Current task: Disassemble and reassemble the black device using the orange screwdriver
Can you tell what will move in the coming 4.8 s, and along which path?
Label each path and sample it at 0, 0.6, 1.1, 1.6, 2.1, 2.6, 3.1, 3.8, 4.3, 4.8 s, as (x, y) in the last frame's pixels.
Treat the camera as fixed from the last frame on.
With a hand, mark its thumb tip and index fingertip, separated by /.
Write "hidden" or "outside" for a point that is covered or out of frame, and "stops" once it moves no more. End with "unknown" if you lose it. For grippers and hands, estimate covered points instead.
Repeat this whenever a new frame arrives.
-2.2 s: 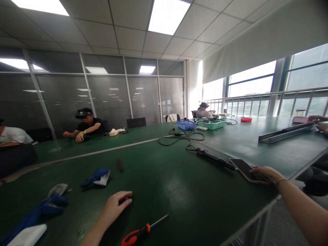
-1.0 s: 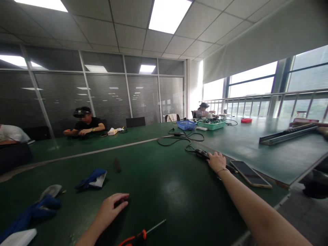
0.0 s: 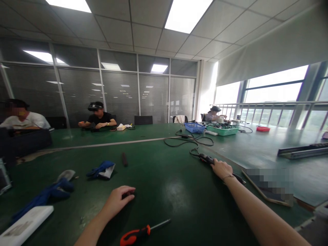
black corded electric screwdriver body: (219, 167) (179, 169) (220, 168) (219, 166) (219, 165) (214, 165) (212, 163) (209, 162) (209, 162) (214, 165)
right hand: (212, 165)/(215, 163) (176, 168)/(178, 164) (212, 165)/(216, 163) (214, 165)/(216, 163) (215, 164)/(217, 163) (210, 164)/(212, 161) (209, 162)/(211, 160) (206, 161)/(207, 158) (206, 163)/(207, 160) unknown

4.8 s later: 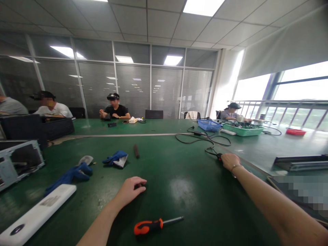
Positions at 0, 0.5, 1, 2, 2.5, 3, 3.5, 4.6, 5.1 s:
black corded electric screwdriver body: (231, 166) (239, 172) (239, 172) (239, 172) (239, 172) (237, 172) (234, 170) (162, 181) (163, 181)
black plastic casing half: hidden (213, 162) (218, 169) (159, 190) (160, 190) (160, 191) (161, 191) (162, 197) (162, 196)
left hand: (145, 188)/(148, 183) (145, 187)/(148, 183) (145, 186)/(147, 182) (147, 200)/(151, 187) (148, 200)/(151, 189) (148, 201)/(151, 189) (149, 202)/(151, 190) (150, 213)/(151, 195) (149, 212)/(150, 194)

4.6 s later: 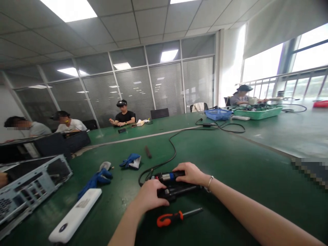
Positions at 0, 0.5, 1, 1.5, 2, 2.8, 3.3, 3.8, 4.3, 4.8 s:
black plastic casing half: (179, 191) (179, 190) (180, 189) (167, 171) (170, 176) (169, 177) (170, 177) (173, 177) stops
orange and black screwdriver: (178, 216) (178, 216) (178, 216) (176, 216) (177, 215) (178, 216) (178, 216) (179, 217) (173, 167) (165, 175)
left hand: (169, 207)/(168, 190) (168, 206)/(167, 190) (167, 202)/(168, 185) (155, 181)/(155, 170) (157, 187)/(157, 175) (158, 188)/(160, 174) (159, 190)/(160, 173) (164, 189)/(164, 174) (165, 189)/(166, 174) (166, 190)/(167, 177)
right hand: (178, 180)/(173, 172) (181, 170)/(180, 167) (186, 240)/(171, 216) (184, 231)/(174, 215) (183, 226)/(175, 215) (185, 178)/(179, 170) (185, 178)/(179, 171) (181, 229)/(171, 215) (172, 170)/(172, 154) (170, 180)/(162, 168)

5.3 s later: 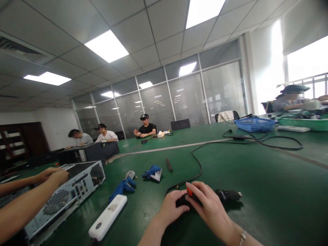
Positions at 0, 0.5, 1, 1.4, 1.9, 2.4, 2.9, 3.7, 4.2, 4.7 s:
black corded electric screwdriver body: (208, 198) (208, 198) (206, 199) (207, 199) (207, 199) (207, 198) (207, 199) (207, 199) (213, 205) (215, 204)
black plastic casing half: (199, 197) (200, 198) (199, 199) (199, 199) (199, 198) (199, 197) (199, 198) (199, 198) (204, 202) (204, 202)
orange and black screwdriver: (190, 193) (191, 189) (189, 192) (190, 193) (192, 187) (192, 191) (194, 189) (192, 189) (198, 181) (194, 182)
left hand: (190, 211)/(191, 194) (188, 211)/(189, 192) (189, 210)/(191, 194) (189, 211)/(190, 193) (188, 211)/(189, 192) (189, 211)/(190, 192) (189, 211)/(189, 191) (189, 212)/(190, 193) (195, 218)/(194, 196) (194, 217)/(195, 195)
right hand: (193, 198)/(186, 184) (195, 195)/(188, 180) (194, 198)/(187, 184) (194, 198)/(188, 184) (196, 195)/(190, 180) (195, 196)/(189, 182) (197, 194)/(192, 180) (196, 195)/(190, 180) (199, 187)/(198, 169) (199, 186)/(193, 170)

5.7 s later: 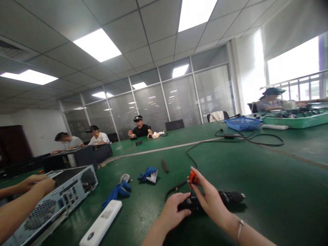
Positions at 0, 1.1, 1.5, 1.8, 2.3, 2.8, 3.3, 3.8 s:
right hand: (195, 185)/(191, 169) (195, 186)/(191, 168) (193, 188)/(189, 172) (194, 187)/(190, 172) (194, 187)/(190, 172) (195, 187)/(192, 171) (195, 187)/(191, 171) (200, 186)/(202, 169)

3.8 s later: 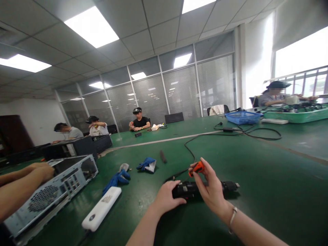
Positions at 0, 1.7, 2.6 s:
orange and black screwdriver: (195, 169) (170, 180) (169, 178)
left hand: (187, 205)/(183, 183) (177, 194)/(180, 193) (177, 193)/(180, 192)
right hand: (196, 175)/(200, 160) (172, 183)/(164, 171) (173, 183)/(165, 169)

